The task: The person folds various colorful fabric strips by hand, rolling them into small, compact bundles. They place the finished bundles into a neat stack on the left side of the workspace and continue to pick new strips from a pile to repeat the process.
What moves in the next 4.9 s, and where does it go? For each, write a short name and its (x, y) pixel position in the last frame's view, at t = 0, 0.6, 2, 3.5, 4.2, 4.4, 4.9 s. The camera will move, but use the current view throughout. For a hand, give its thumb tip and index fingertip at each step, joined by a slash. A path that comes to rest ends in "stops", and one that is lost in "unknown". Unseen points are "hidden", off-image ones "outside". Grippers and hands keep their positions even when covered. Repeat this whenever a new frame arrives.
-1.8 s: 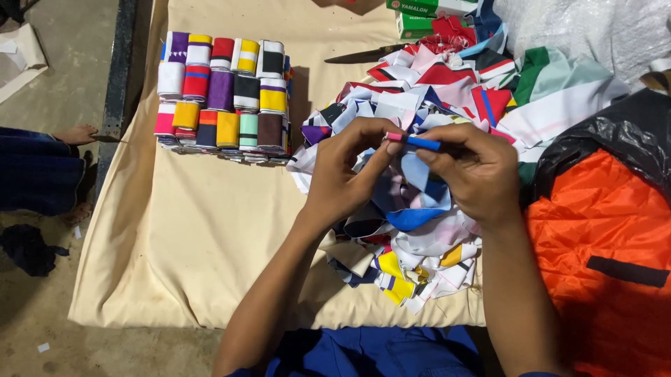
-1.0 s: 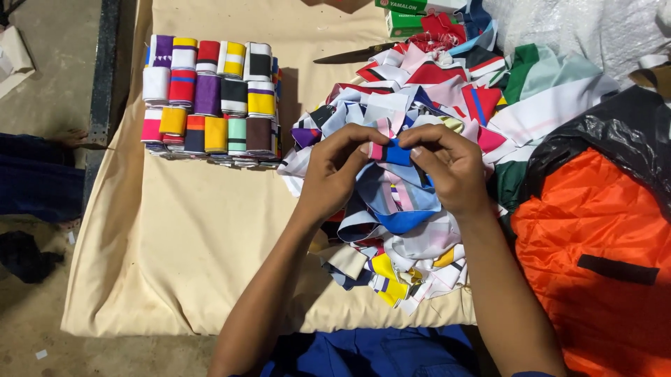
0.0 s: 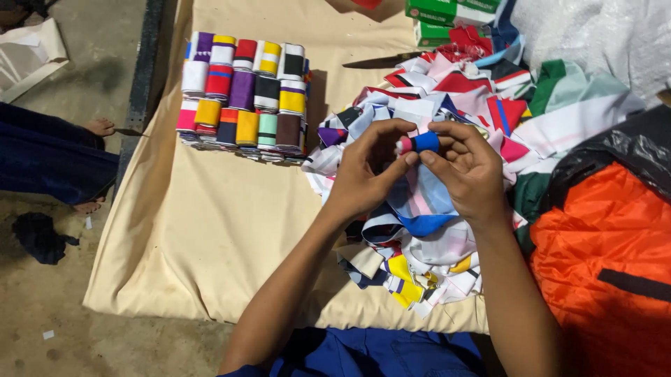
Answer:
left hand: (413, 155)/(410, 123) (415, 158)/(413, 125) (416, 152)/(414, 125) (413, 143)/(415, 116) (410, 144)/(417, 134) stops
right hand: (426, 152)/(434, 122) (425, 151)/(432, 117) (434, 148)/(431, 144) (424, 154)/(427, 126) (431, 148)/(426, 137) (433, 149)/(429, 137) (443, 150)/(438, 138)

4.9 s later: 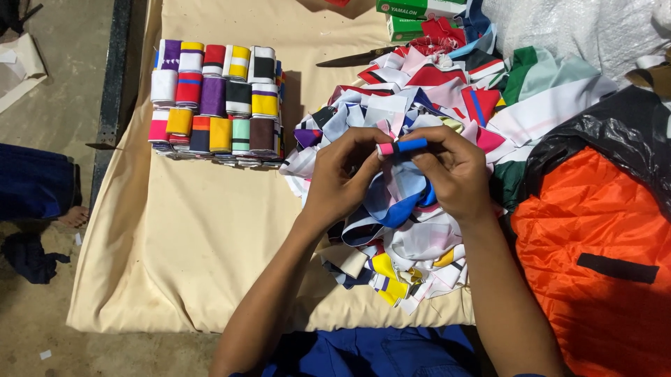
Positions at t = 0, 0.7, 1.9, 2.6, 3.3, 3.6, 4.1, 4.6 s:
blue and pink fabric strip: (403, 147) (395, 148) (418, 161) (407, 148) (490, 115) (489, 111) (427, 138) (422, 139)
left hand: (383, 151)/(390, 139) (388, 154)/(386, 134) (393, 158)/(410, 153) (392, 153)/(386, 121) (352, 180)/(353, 165) (427, 242)/(415, 196) (404, 162)/(400, 115) (409, 156)/(405, 130)
right hand: (416, 151)/(410, 139) (406, 149)/(408, 131) (428, 152)/(425, 143) (408, 160)/(409, 148) (497, 120)/(504, 112) (494, 117)/(499, 113) (432, 142)/(428, 130) (424, 145)/(425, 136)

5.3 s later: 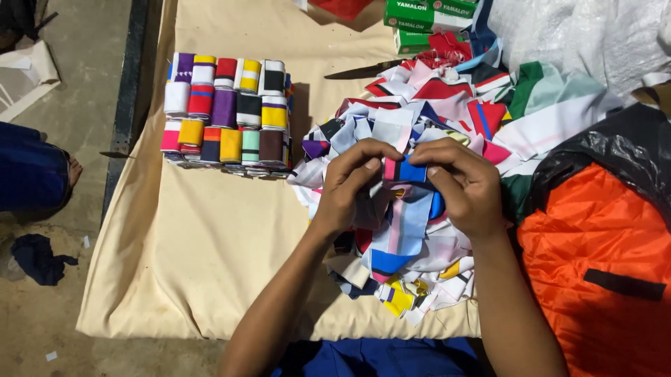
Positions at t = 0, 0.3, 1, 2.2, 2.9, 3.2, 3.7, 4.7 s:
blue and pink fabric strip: (405, 171) (402, 163) (403, 161) (401, 161) (404, 158) (400, 157) stops
left hand: (377, 156)/(398, 152) (389, 162)/(388, 145) (394, 168)/(391, 156) (393, 162)/(391, 133) (396, 162)/(395, 150) (390, 161)/(393, 150) (394, 167)/(394, 156) (391, 165)/(389, 153)
right hand: (427, 164)/(414, 159) (409, 178)/(412, 143) (409, 168)/(412, 155) (413, 166)/(410, 148) (408, 159)/(408, 148) (407, 162)/(406, 150) (406, 166)/(402, 153) (409, 167)/(412, 132)

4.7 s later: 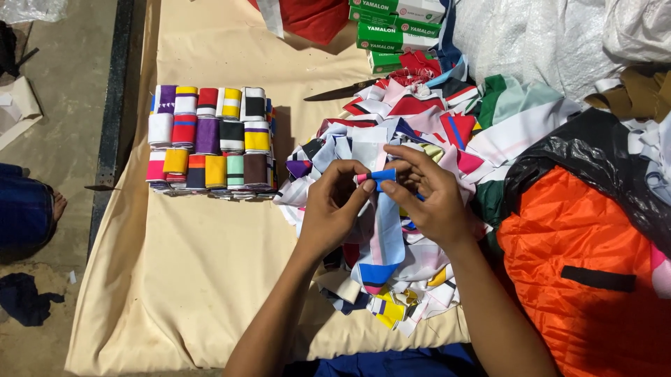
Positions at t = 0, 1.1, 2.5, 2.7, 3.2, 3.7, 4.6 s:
left hand: (371, 182)/(368, 171) (373, 180)/(373, 171) (370, 175)/(371, 167) (371, 180)/(365, 154) (370, 178)/(376, 172) (371, 180)/(370, 171) (345, 171)/(363, 156)
right hand: (387, 183)/(387, 149) (388, 174)/(385, 167) (381, 184)/(380, 161) (381, 182)/(373, 170) (386, 178)/(378, 167) (389, 182)/(385, 168) (402, 179)/(387, 172)

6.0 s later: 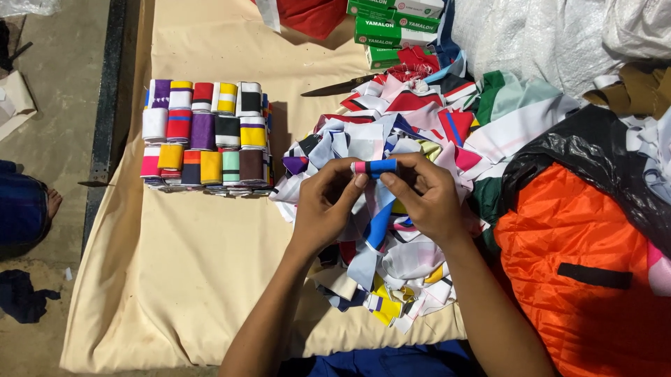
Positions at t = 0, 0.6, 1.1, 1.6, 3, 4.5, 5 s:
blue and pink fabric strip: (374, 167) (371, 170) (383, 167) (384, 169) (381, 172) (373, 172) (376, 181)
left hand: (362, 175)/(366, 164) (372, 183)/(356, 136) (369, 176)/(368, 160) (365, 179)/(363, 168) (366, 176)/(369, 173) (366, 183)/(364, 165) (354, 177)/(362, 164)
right hand: (388, 176)/(383, 166) (383, 180)/(371, 173) (392, 178)/(379, 171) (392, 180)/(382, 170) (390, 178)/(380, 169) (388, 181)/(381, 172) (398, 179)/(387, 170)

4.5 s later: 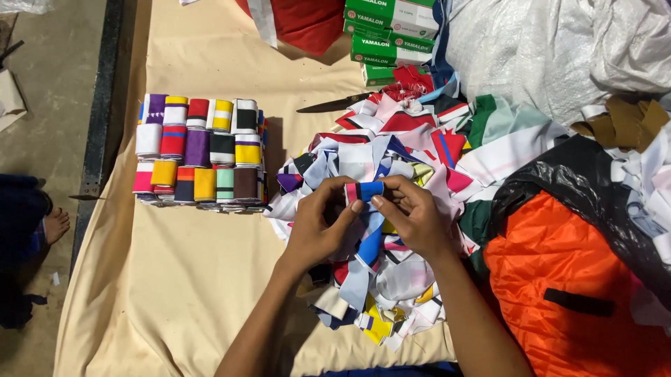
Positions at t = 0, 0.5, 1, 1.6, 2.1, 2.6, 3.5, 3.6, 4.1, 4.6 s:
right hand: (379, 200)/(372, 191) (390, 198)/(378, 189) (376, 202)/(376, 190) (366, 199)/(368, 185) (369, 192)/(369, 186) (376, 190)/(372, 182) (372, 205)/(367, 185) (368, 203)/(367, 173) (373, 201)/(371, 184) (379, 202)/(372, 188)

